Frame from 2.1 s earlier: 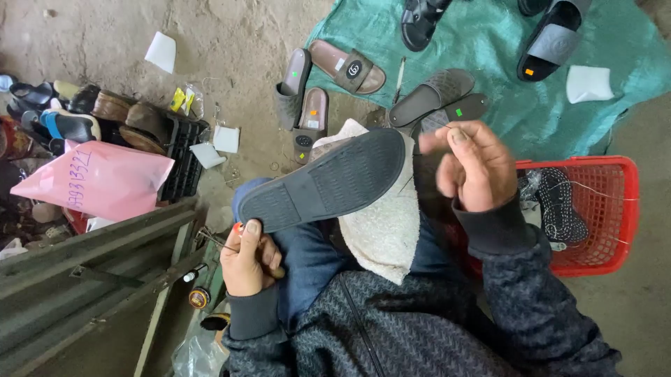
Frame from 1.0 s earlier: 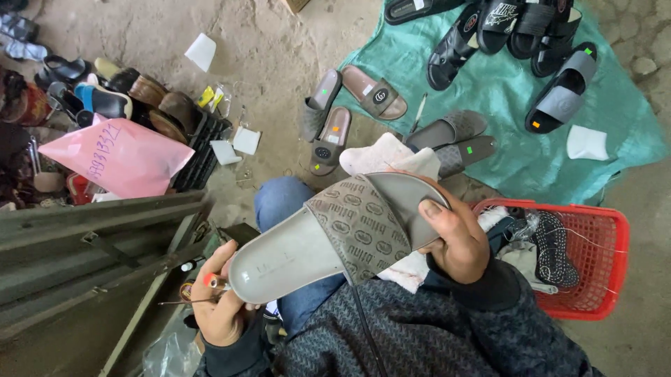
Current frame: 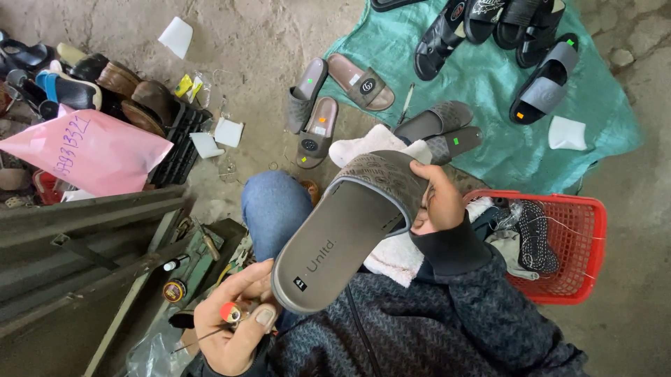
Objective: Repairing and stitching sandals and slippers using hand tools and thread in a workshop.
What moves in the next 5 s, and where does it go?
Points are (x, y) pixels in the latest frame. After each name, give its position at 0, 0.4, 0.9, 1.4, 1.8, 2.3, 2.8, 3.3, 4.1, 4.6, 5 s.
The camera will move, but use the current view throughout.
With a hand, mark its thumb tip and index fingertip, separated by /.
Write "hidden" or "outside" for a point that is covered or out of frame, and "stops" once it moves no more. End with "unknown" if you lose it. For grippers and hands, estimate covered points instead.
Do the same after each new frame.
gray patterned slide sandal: (351, 228) (357, 219) (358, 228) (356, 221) (483, 122) (485, 102) (421, 157) (426, 155) (390, 31) stops
lighter with red top: (232, 313) (234, 297) (272, 295) (209, 369) (254, 261) (259, 221) (256, 229) (260, 225) (260, 219) (263, 220) (258, 224)
stitching awl: (210, 335) hidden hidden hidden hidden hidden (239, 217) (244, 213) (245, 210) (247, 210) (240, 215)
left hand: (267, 306)/(262, 264) (262, 298)/(268, 255) (298, 287)/(286, 264) (240, 347)/(226, 313) (273, 252)/(279, 244) (273, 216)/(280, 223) (262, 210)/(271, 220) (266, 208)/(274, 217) (267, 206)/(278, 215) (268, 207)/(280, 213) (264, 210)/(276, 220)
right hand: (415, 167)/(442, 204) (427, 169)/(432, 189) (441, 217)/(420, 215) (472, 239)/(471, 260) (526, 230)/(514, 197) (489, 163)/(497, 174) (425, 218)/(425, 198) (439, 179)/(435, 187) (422, 155)/(411, 143) (439, 139)/(436, 140) (398, 97)/(406, 96)

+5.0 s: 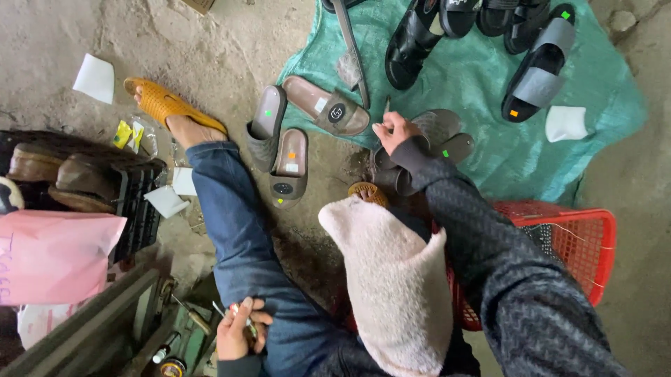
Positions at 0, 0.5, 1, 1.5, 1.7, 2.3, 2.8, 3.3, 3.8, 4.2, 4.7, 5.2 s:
gray patterned slide sandal: (351, 54) (358, 55) (375, 63) stops
gray patterned slide sandal with green sticker: (266, 127) (266, 127) (266, 127) (266, 127) (266, 127) (266, 127) (264, 120) (227, 198) outside (261, 361) (266, 349) (311, 359)
lighter with red top: (243, 316) (236, 313) (237, 314) (238, 311) (237, 312) (263, 225) (266, 151) (211, 237) outside outside outside outside
stitching awl: (221, 312) hidden hidden hidden hidden (265, 214) (251, 260) (228, 339) outside outside outside outside
dark thread: hidden hidden hidden hidden hidden hidden hidden hidden hidden outside outside (454, 369)
left hand: (248, 299)/(263, 302) (243, 299)/(257, 306) (242, 305)/(260, 306) (248, 299)/(264, 302) (247, 299)/(263, 302) (279, 224)/(276, 235) (272, 158)/(262, 143) (237, 226)/(233, 255) outside outside outside/(252, 368) outside
right hand: (375, 125)/(384, 119) (374, 90)/(385, 95) (397, 115)/(398, 125) (379, 142)/(383, 159) (450, 219)/(448, 243) (423, 278)/(430, 290) (419, 266)/(432, 283) (423, 277)/(430, 292) outside/(342, 369) outside outside outside/(345, 363)

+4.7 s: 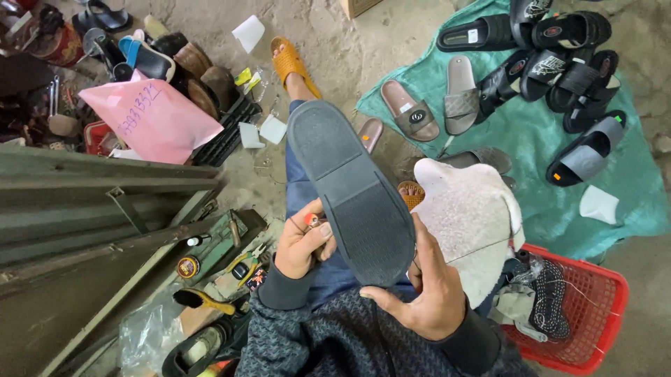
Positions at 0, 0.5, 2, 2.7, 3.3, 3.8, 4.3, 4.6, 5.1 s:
gray patterned slide sandal with green sticker: (352, 194) (381, 215) (483, 217) (465, 216) (434, 220) (408, 254) (398, 232) (403, 209) (407, 201)
lighter with red top: (312, 221) (339, 236) (225, 241) (219, 234) stops
stitching awl: (299, 228) (322, 241) hidden hidden hidden (378, 295) (364, 271) (364, 251) (385, 258)
dark thread: (477, 249) (494, 245) (473, 268) (461, 262) hidden hidden hidden hidden hidden
left hand: (328, 226)/(340, 199) (366, 238)/(369, 210) (223, 252)/(230, 250) (215, 256)/(210, 257) (304, 243)/(298, 231) (412, 300)/(385, 245) (393, 269)/(369, 226) (389, 242)/(373, 212) (397, 241)/(403, 230)
right hand: (371, 293)/(416, 221) (407, 255)/(399, 235) (542, 248)/(512, 251) (522, 240)/(503, 247) (500, 250)/(480, 260) (488, 284)/(463, 296) (461, 265)/(438, 273) (439, 252)/(399, 253) (438, 245)/(405, 247)

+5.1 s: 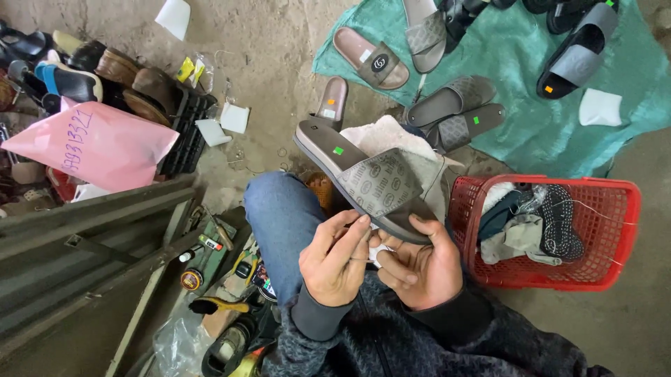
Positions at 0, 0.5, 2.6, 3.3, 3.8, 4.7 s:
gray patterned slide sandal with green sticker: (367, 181) (373, 183) (387, 202) (362, 249) (345, 255) (401, 229)
stitching awl: (351, 257) (361, 248) (289, 224) (301, 247) (300, 248) (373, 227)
left hand: (362, 233)/(365, 219) (364, 226)/(366, 222) (298, 228)/(294, 201) (297, 270)/(301, 242) (297, 268)/(295, 243) (359, 257)/(363, 230)
right hand: (415, 219)/(378, 231) (420, 222)/(383, 239) (399, 212)/(405, 176) (386, 290)/(377, 250) (362, 299)/(341, 273) (467, 236)/(451, 229)

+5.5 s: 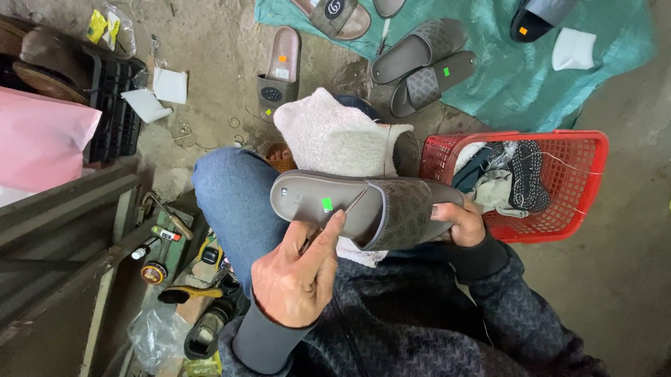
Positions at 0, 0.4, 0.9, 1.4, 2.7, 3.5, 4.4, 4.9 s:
gray patterned slide sandal with green sticker: (367, 207) (369, 212) (320, 246) (332, 239) (334, 237) (322, 245) (305, 254) (273, 222)
stitching awl: (348, 207) (346, 214) (272, 265) (294, 241) (307, 229) (292, 247) (257, 278) (202, 338)
dark thread: hidden hidden (377, 190) (377, 190) (377, 190) (377, 190) (377, 190) (364, 193)
left hand: (328, 247)/(339, 217) (322, 254)/(334, 223) (260, 277)/(271, 250) (276, 260)/(291, 236) (291, 248)/(302, 223) (282, 265)/(289, 243) (297, 306)/(308, 283) (342, 263)/(354, 225)
right hand: (433, 208)/(418, 204) (430, 234)/(406, 202) (343, 287)/(325, 245) (357, 264)/(339, 237) (353, 269)/(341, 235) (342, 294)/(325, 259) (321, 326)/(318, 270) (409, 347)/(386, 320)

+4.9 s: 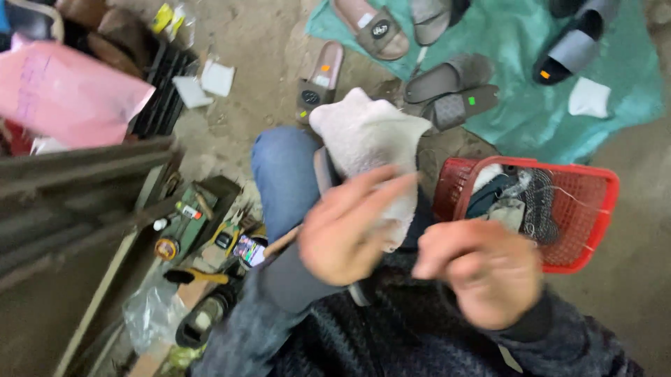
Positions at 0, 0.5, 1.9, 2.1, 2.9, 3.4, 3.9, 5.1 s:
gray patterned slide sandal with green sticker: (329, 178) (329, 178) (339, 224) (341, 225) (341, 228) (346, 230) (344, 230) (356, 223)
stitching awl: (281, 243) (281, 243) (316, 217) (318, 220) (319, 230) (288, 246) (250, 256) (280, 252)
dark thread: (399, 180) (386, 182) (372, 165) (375, 164) (367, 170) (372, 171) (381, 204) (385, 201)
left hand: (384, 225)/(403, 187) (336, 185)/(346, 178) (313, 229)/(320, 216) (318, 229)/(323, 216) (334, 245)/(316, 232) (317, 257)/(268, 261) (269, 253)/(265, 238) (299, 255)/(297, 254)
right hand: (458, 276)/(424, 274) (568, 173)/(571, 175) (358, 208)/(348, 195) (359, 211)/(352, 199) (373, 207)/(316, 203) (373, 243)/(326, 209) (436, 209)/(411, 163) (373, 290)/(377, 230)

